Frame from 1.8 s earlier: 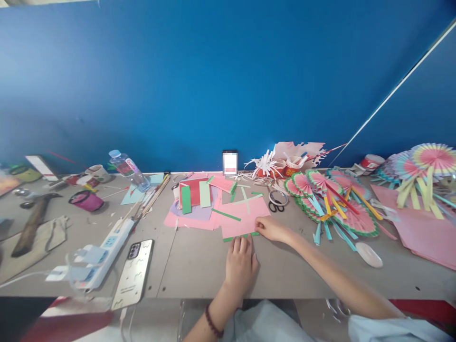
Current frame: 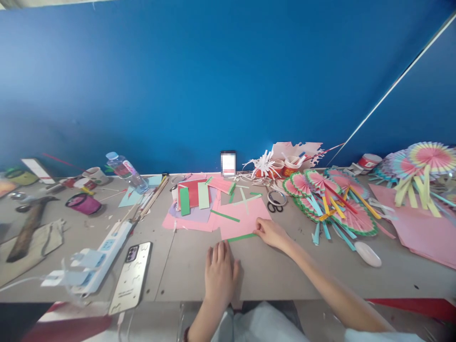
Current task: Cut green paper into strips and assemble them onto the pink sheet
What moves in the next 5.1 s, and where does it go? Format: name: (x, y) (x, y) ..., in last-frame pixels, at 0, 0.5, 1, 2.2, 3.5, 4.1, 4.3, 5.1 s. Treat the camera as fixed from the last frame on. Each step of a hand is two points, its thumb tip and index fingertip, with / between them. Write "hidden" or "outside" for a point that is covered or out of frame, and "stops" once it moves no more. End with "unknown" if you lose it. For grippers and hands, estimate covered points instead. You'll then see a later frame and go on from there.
short green paper strip: (255, 194) (254, 193) (252, 190) (240, 201) (263, 230) stops
left hand: (230, 257)/(229, 242) (225, 258)/(229, 246) (223, 260)/(228, 244) (223, 260)/(227, 244) (262, 251)/(259, 233) stops
right hand: (255, 231)/(257, 231) (254, 197)/(253, 197) (253, 191)/(251, 193) (243, 203)/(241, 203) (269, 228)/(266, 227) stops

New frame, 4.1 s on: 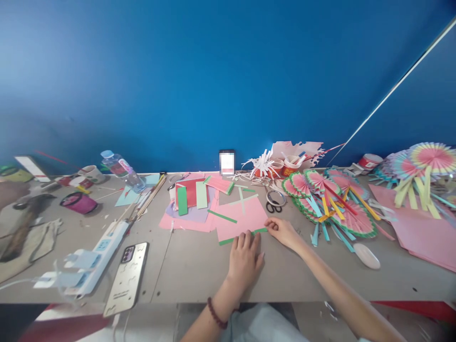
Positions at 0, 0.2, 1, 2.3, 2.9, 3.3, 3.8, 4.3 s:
short green paper strip: (261, 230) (261, 230) (261, 231) (240, 209) hidden hidden hidden (243, 216)
roll of double-sided tape: hidden hidden hidden (275, 198) (250, 198) (249, 203) (252, 201) (253, 206)
left hand: (260, 252)/(258, 233) (260, 252)/(257, 233) (260, 252)/(257, 234) (248, 207)/(246, 214) (244, 216)/(246, 219) (247, 221)/(249, 222) stops
right hand: (268, 228)/(265, 228) (267, 228)/(265, 228) (269, 229)/(266, 227) (280, 207)/(274, 203) (256, 208)/(255, 211) (250, 212)/(250, 212) (251, 211)/(250, 211) (254, 210)/(252, 205)

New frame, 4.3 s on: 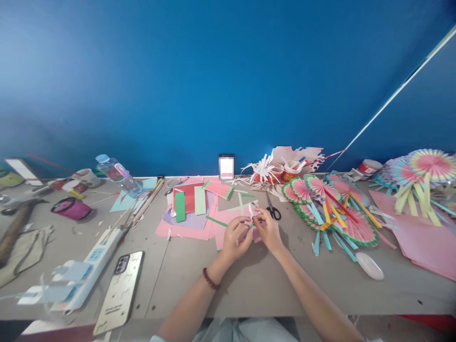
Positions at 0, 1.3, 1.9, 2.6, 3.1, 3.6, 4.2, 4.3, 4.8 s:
short green paper strip: (243, 223) hidden (238, 214) (240, 218) (242, 218) stops
roll of double-sided tape: (254, 214) (249, 229) (258, 235) (259, 238) stops
right hand: (254, 217)/(252, 211) (248, 221)/(248, 222) (255, 221)/(255, 222) (243, 223)/(247, 226) stops

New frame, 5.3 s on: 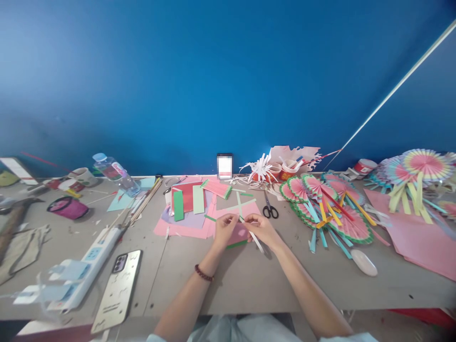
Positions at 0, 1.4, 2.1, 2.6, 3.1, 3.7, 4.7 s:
roll of double-sided tape: (256, 240) (254, 239) (255, 239) (254, 239) (255, 238) (251, 220) (253, 227)
right hand: (240, 224)/(244, 223) (242, 222)/(247, 225) (241, 223)/(246, 226) (239, 228)/(244, 224) (241, 225)/(244, 227) (243, 224)/(244, 213) (246, 224)/(246, 227)

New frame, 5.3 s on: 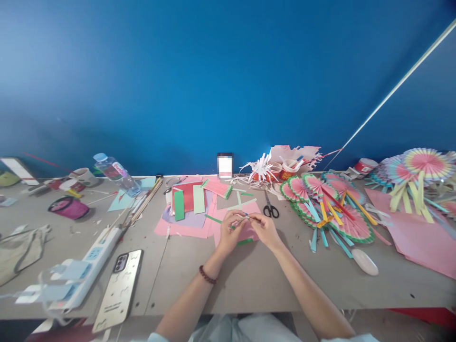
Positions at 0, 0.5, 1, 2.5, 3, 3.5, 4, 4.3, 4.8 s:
short green paper strip: (239, 220) (240, 221) (252, 239) (246, 218) stops
roll of double-sided tape: (252, 222) (253, 213) (274, 202) stops
left hand: (246, 219)/(246, 223) (249, 219)/(247, 226) (260, 232)/(259, 237) (247, 217)/(244, 221) stops
right hand: (249, 220)/(245, 220) (251, 218)/(246, 218) (267, 209)/(263, 209) (250, 217)/(254, 220) (250, 218)/(252, 220) (251, 215)/(255, 220) (253, 214)/(254, 214) (250, 218)/(252, 206) (249, 219)/(251, 208)

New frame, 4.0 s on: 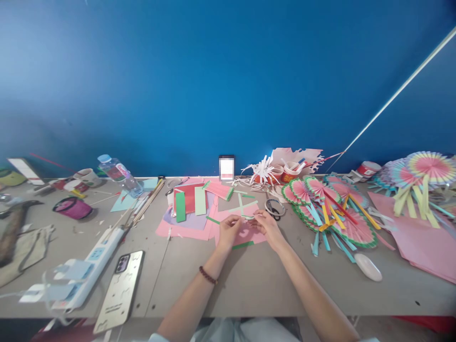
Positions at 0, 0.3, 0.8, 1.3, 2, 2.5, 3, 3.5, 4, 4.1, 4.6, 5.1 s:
right hand: (254, 216)/(255, 216) (251, 220)/(253, 209) (250, 221)/(252, 210) (248, 223)/(251, 212) (250, 222)/(252, 212) (252, 219)/(253, 215) (252, 220)/(252, 217) (251, 220)/(247, 221) (251, 222)/(247, 224) (251, 221)/(246, 224) (252, 222)/(248, 225) (250, 220)/(248, 221)

